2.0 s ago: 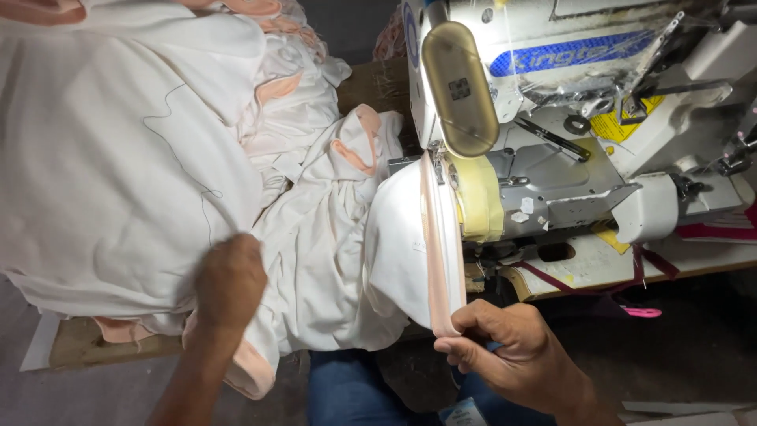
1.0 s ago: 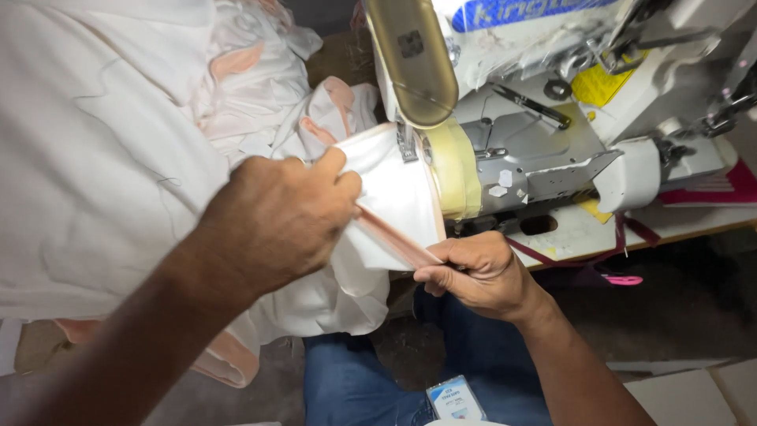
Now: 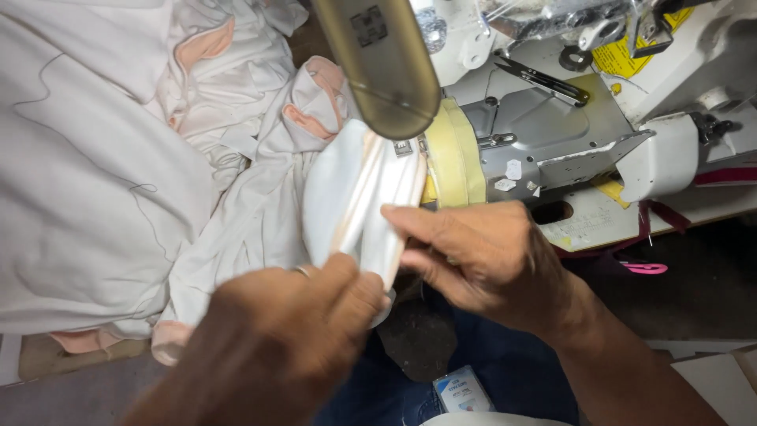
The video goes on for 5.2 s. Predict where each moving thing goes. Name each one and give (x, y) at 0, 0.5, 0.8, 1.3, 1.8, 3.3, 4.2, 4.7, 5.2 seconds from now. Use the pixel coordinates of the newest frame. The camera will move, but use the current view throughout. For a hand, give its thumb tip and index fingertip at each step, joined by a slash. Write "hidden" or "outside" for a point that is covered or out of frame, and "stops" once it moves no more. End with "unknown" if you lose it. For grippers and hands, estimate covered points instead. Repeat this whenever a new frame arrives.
white garment with peach trim: (290, 213) (286, 232) (289, 224) (301, 199) (286, 186) (298, 196) (287, 226) (275, 223) (267, 185)
left hand: (378, 304)/(366, 303) (399, 304)/(405, 316) (410, 307)/(404, 312) (353, 281)/(351, 279) (386, 297)/(374, 289) (384, 270)/(370, 271) (435, 267)/(419, 288) (392, 234)/(404, 219) (376, 186)/(389, 179)
right hand: (399, 257)/(392, 209) (416, 288)/(401, 262) (425, 288)/(418, 257) (427, 296)/(421, 285) (415, 258)/(409, 250) (435, 273)/(432, 260) (444, 236)/(428, 220) (432, 227)/(425, 212) (427, 196)/(424, 193)

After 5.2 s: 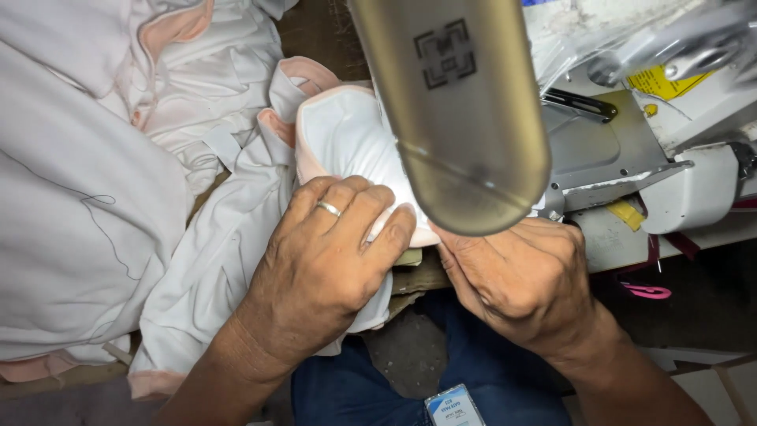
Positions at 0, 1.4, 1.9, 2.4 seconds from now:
white garment with peach trim: (254, 213) (300, 285) (175, 414) hidden
left hand: (388, 219)/(403, 210) (330, 146)/(354, 134) outside unknown
right hand: (445, 229)/(441, 225) (418, 354)/(417, 321) (347, 355)/(365, 300) outside

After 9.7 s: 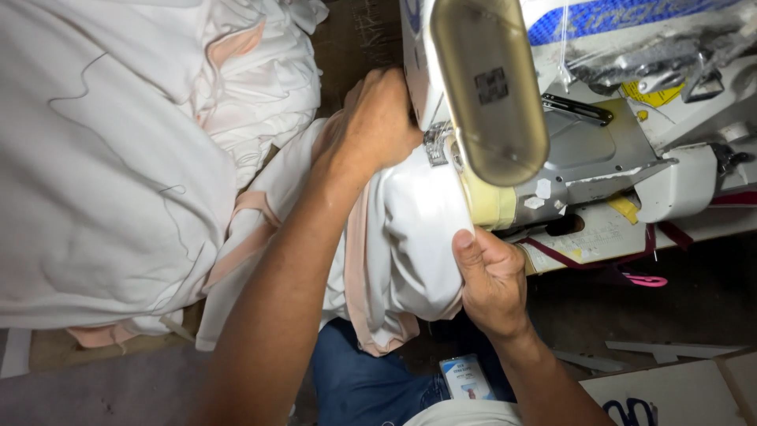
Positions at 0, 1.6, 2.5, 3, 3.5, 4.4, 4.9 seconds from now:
white garment with peach trim: (361, 243) (358, 237) (343, 265) (349, 260) (359, 253) (337, 289) (368, 271)
left hand: (416, 124)/(406, 100) (368, 329)/(371, 330) unknown
right hand: (461, 236)/(451, 266) (470, 296)/(453, 277) (422, 277)/(413, 273) (446, 294)/(432, 270) (448, 279)/(436, 263) (435, 299)/(413, 283) (441, 289)/(412, 281)

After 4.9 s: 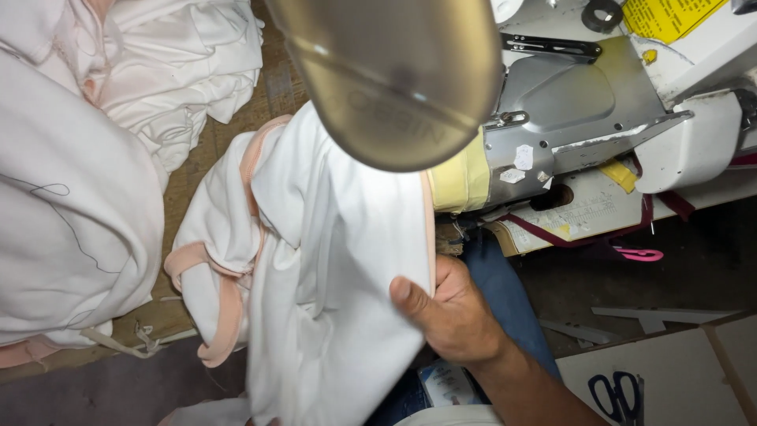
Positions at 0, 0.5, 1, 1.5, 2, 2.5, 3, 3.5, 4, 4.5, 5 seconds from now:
white garment with peach trim: (307, 266) (312, 270) (279, 249) (311, 234) (315, 236) (312, 231) (303, 228) (320, 233) (315, 230) (313, 246) (336, 236)
right hand: (395, 286)/(366, 274) (405, 307)/(387, 297) (403, 281)/(398, 287) (394, 274)/(385, 266) (394, 262)/(386, 260) (396, 267)/(386, 261) (397, 269)/(394, 280) (400, 267)/(403, 287) (398, 265)/(398, 282) (409, 263)/(384, 239) (399, 288)/(375, 272)

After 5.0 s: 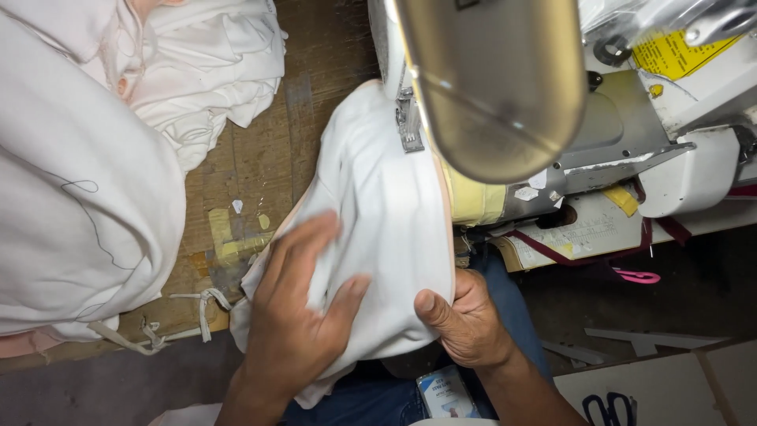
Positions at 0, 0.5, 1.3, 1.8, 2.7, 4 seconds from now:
left hand: (363, 276)/(336, 226) (389, 264)/(354, 214) (334, 291)/(345, 265) (328, 230)/(323, 215) (315, 185)/(293, 150) (348, 185)/(384, 173)
right hand: (420, 296)/(393, 280) (414, 288)/(394, 278) (418, 304)/(397, 298) (415, 301)/(401, 307) (424, 296)/(404, 297) (413, 280)/(396, 268)

